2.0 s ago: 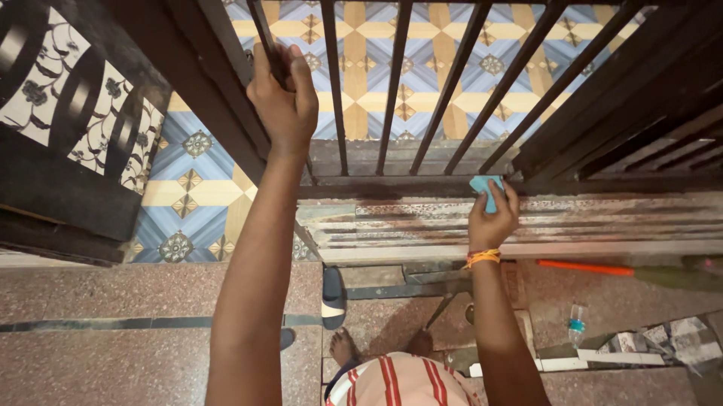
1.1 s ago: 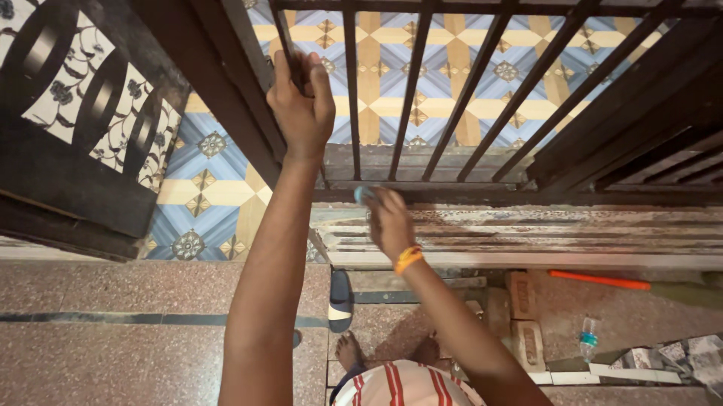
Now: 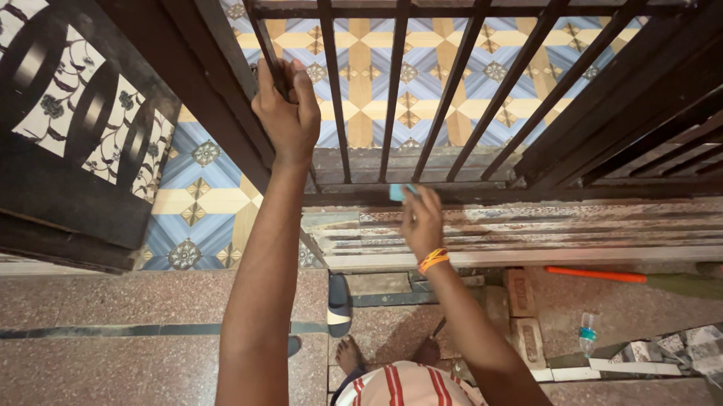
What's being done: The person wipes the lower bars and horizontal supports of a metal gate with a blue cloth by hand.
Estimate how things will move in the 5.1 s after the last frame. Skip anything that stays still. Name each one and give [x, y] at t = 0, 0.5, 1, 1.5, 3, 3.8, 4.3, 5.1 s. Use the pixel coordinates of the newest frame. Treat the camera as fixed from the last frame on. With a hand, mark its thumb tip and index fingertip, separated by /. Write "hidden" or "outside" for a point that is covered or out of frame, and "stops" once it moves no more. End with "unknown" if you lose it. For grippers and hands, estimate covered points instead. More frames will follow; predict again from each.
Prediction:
blue cloth: [401, 193] [470, 196] [416, 192] [451, 195] [376, 197] [395, 196] [392, 211] [296, 164]
left hand: [296, 64]/[294, 77] [297, 65]/[294, 78] [295, 64]/[292, 78] [295, 62]/[293, 76] [297, 66]/[294, 80] [297, 65]/[292, 78] [359, 180]/[318, 154] [303, 178]/[280, 159]
right hand: [408, 204]/[404, 188] [469, 199]/[475, 185] [420, 201]/[417, 184] [452, 199]/[456, 184] [382, 209]/[376, 193] [397, 205]/[397, 188] [392, 216]/[393, 200] [613, 69]/[652, 38]

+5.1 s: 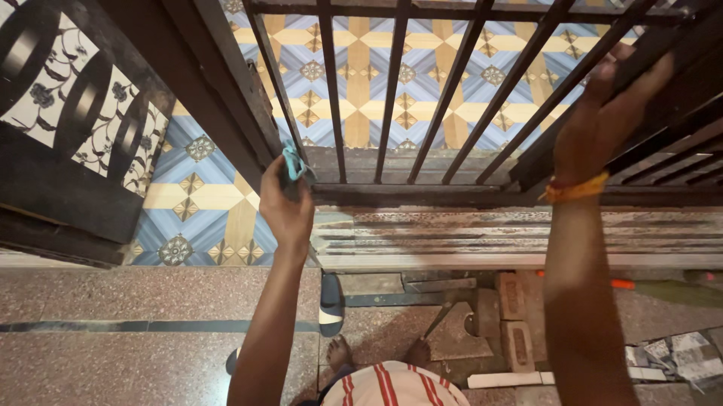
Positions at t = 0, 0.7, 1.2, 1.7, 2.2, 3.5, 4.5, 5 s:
blue cloth: [295, 162] [299, 185] [313, 173] [302, 165] [306, 175] [308, 158] [297, 121] [312, 175]
left hand: [301, 176]/[279, 157] [301, 196]/[290, 177] [315, 185]/[308, 172] [308, 179]/[296, 165] [312, 194]/[307, 183] [319, 165]/[290, 157] [304, 129]/[279, 120] [316, 175]/[297, 171]
right hand: [614, 75]/[654, 45] [645, 83]/[617, 72] [685, 37]/[646, 44] [670, 41]/[628, 55] [661, 45]/[621, 58] stops

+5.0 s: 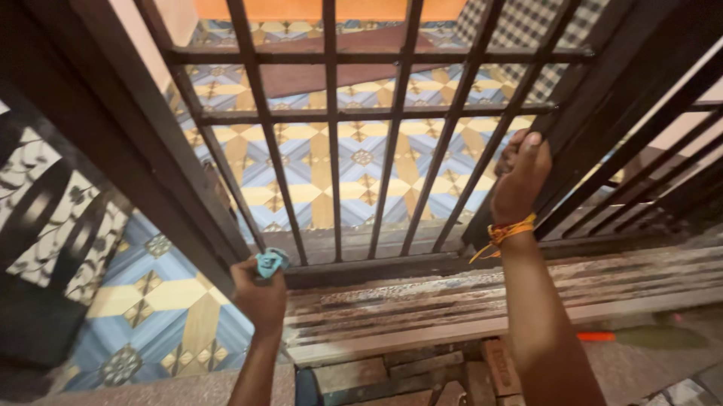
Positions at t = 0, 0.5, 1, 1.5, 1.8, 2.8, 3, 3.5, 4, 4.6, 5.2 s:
blue cloth: [270, 263] [233, 177] [261, 242] [230, 154] [261, 235] [255, 234] [271, 271] [278, 279] [281, 164] [307, 256] [284, 159]
left hand: [275, 263]/[255, 261] [243, 183]/[214, 182] [265, 238]/[247, 241] [240, 158]/[213, 162] [268, 236]/[250, 234] [256, 238]/[240, 220] [271, 278]/[259, 256] [281, 290]/[270, 273] [285, 175]/[263, 152] [311, 259]/[294, 254] [289, 158]/[263, 154]

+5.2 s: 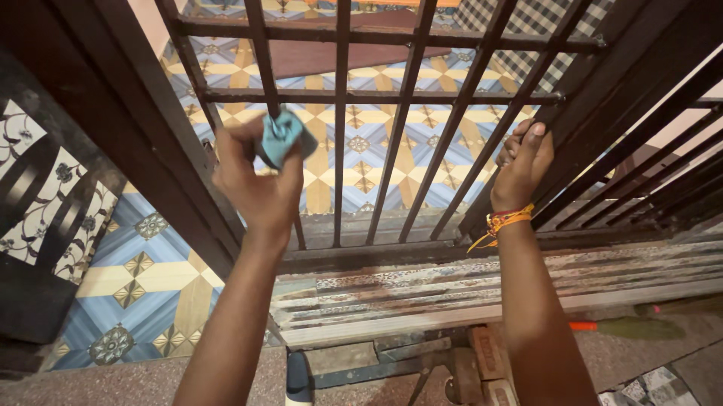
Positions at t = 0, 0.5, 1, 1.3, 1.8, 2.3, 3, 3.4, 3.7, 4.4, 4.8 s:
blue cloth: [286, 138] [298, 206] [302, 224] [294, 172] [292, 169] [301, 205] [301, 185] [301, 175] [309, 235] [346, 318] [419, 219]
left hand: [291, 137]/[264, 131] [305, 204]/[284, 201] [307, 222]/[290, 218] [299, 171]/[271, 166] [300, 163]/[278, 166] [304, 207]/[291, 197] [307, 177]/[295, 169] [300, 190]/[291, 161] [309, 241]/[300, 218] [344, 307]/[348, 296] [305, 252]/[265, 206]
right hand: [544, 126]/[519, 135] [545, 125]/[518, 135] [546, 126]/[519, 135] [543, 127]/[518, 137] [546, 126]/[518, 137] [546, 129]/[519, 135] [545, 126]/[518, 134] [545, 127]/[517, 136] [545, 128]/[518, 135] [361, 342]/[347, 306] [426, 238]/[425, 212]

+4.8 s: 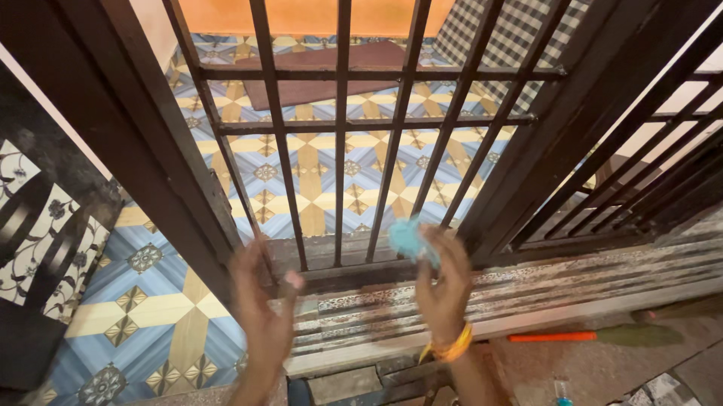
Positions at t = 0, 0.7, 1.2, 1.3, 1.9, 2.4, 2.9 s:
blue cloth: [411, 239] [376, 259] [394, 189] [412, 154] [371, 250] [397, 154] [370, 265]
left hand: [303, 278]/[262, 235] [257, 130]/[237, 129] [256, 129]/[233, 129] [256, 128]/[232, 124] [256, 132]/[234, 131] [256, 129]/[234, 128] [259, 136]/[236, 133]
right hand: [419, 257]/[416, 232] [369, 264]/[371, 254] [380, 186]/[389, 173] [395, 155]/[412, 141] [366, 256]/[377, 238] [380, 167]/[397, 144] [364, 267]/[372, 254]

